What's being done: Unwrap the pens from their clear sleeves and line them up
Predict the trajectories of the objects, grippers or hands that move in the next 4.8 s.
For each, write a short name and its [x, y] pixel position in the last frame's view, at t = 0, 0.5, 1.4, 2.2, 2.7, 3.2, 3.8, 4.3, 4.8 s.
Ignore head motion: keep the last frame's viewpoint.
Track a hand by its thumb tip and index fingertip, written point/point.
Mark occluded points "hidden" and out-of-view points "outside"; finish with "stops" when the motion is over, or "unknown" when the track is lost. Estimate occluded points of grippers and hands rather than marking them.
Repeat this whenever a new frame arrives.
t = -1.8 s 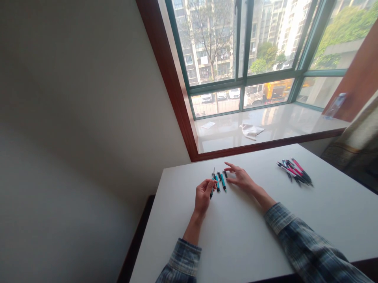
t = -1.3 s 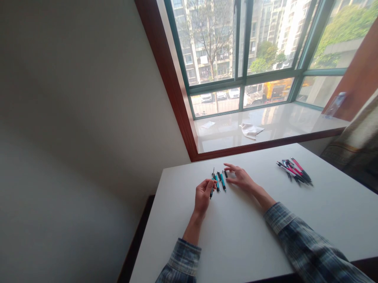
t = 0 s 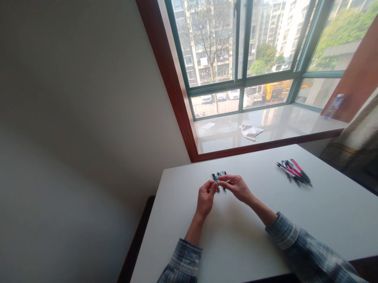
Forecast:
teal pen with black grip: [215, 186] [211, 187] [203, 187] [199, 187] [198, 187] [199, 187] [200, 187] [212, 190] [213, 191]
thin pen refill: [219, 176] [235, 165] [218, 190] hidden hidden hidden hidden hidden hidden
left hand: [218, 183]/[221, 186] [217, 183]/[219, 188] [215, 183]/[215, 187] [209, 182]/[209, 185] [210, 182]/[209, 185] [210, 182]/[209, 185] [211, 181]/[210, 184] [222, 188]/[224, 191] [224, 190]/[227, 194]
right hand: [220, 182]/[217, 181] [233, 168]/[229, 168] [222, 193]/[220, 193] [229, 186]/[227, 186] [229, 184]/[227, 186] [231, 187]/[227, 189] [230, 188]/[226, 189] [225, 192]/[219, 182] [223, 192]/[218, 187]

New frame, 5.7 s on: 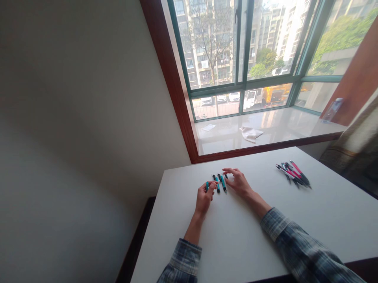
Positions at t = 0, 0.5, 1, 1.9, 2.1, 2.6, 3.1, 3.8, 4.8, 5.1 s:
teal pen with black grip: [207, 187] [207, 186] [207, 186] [216, 180] [217, 180] [224, 179] [225, 178] [230, 182] stops
left hand: [216, 182]/[219, 184] [216, 183]/[217, 182] [211, 181]/[216, 181] [210, 180]/[208, 177] [211, 181]/[209, 179] [220, 185]/[218, 183] stops
right hand: [227, 179]/[222, 170] [231, 181]/[228, 180] [229, 181]/[225, 175] [223, 184]/[222, 183] [223, 182]/[222, 182] [230, 176]/[228, 171] [230, 175]/[230, 171] [237, 190]/[231, 192] [236, 189]/[230, 187] [236, 189]/[230, 187]

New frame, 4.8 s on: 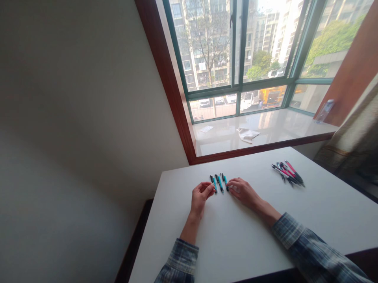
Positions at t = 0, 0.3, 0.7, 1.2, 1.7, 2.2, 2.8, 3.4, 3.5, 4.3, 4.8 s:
left hand: [214, 185]/[212, 185] [214, 185]/[212, 184] [214, 185]/[213, 185] [217, 185]/[216, 185] [222, 188]/[221, 189] [208, 181]/[209, 181] [208, 181]/[210, 183] stops
right hand: [232, 189]/[226, 187] [232, 189]/[225, 187] [231, 189]/[226, 187] [227, 184]/[225, 183] [221, 186]/[220, 187] [223, 176]/[221, 178] [222, 179]/[220, 181] [223, 178]/[220, 179] [223, 178]/[220, 179] [287, 169]/[286, 169] [287, 175]/[287, 172]

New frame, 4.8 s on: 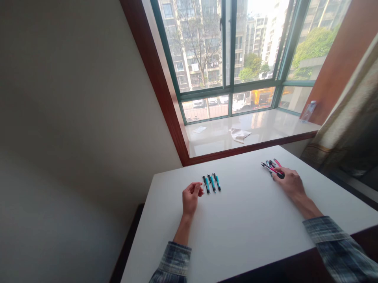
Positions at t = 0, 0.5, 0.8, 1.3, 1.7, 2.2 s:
teal pen with black grip: hidden hidden hidden [267, 166] [268, 167] [249, 152]
right hand: [274, 173]/[275, 170] [274, 174]/[274, 170] [272, 173]/[273, 170] [269, 173]/[268, 171] [268, 169]/[273, 171] [252, 158]/[253, 159]

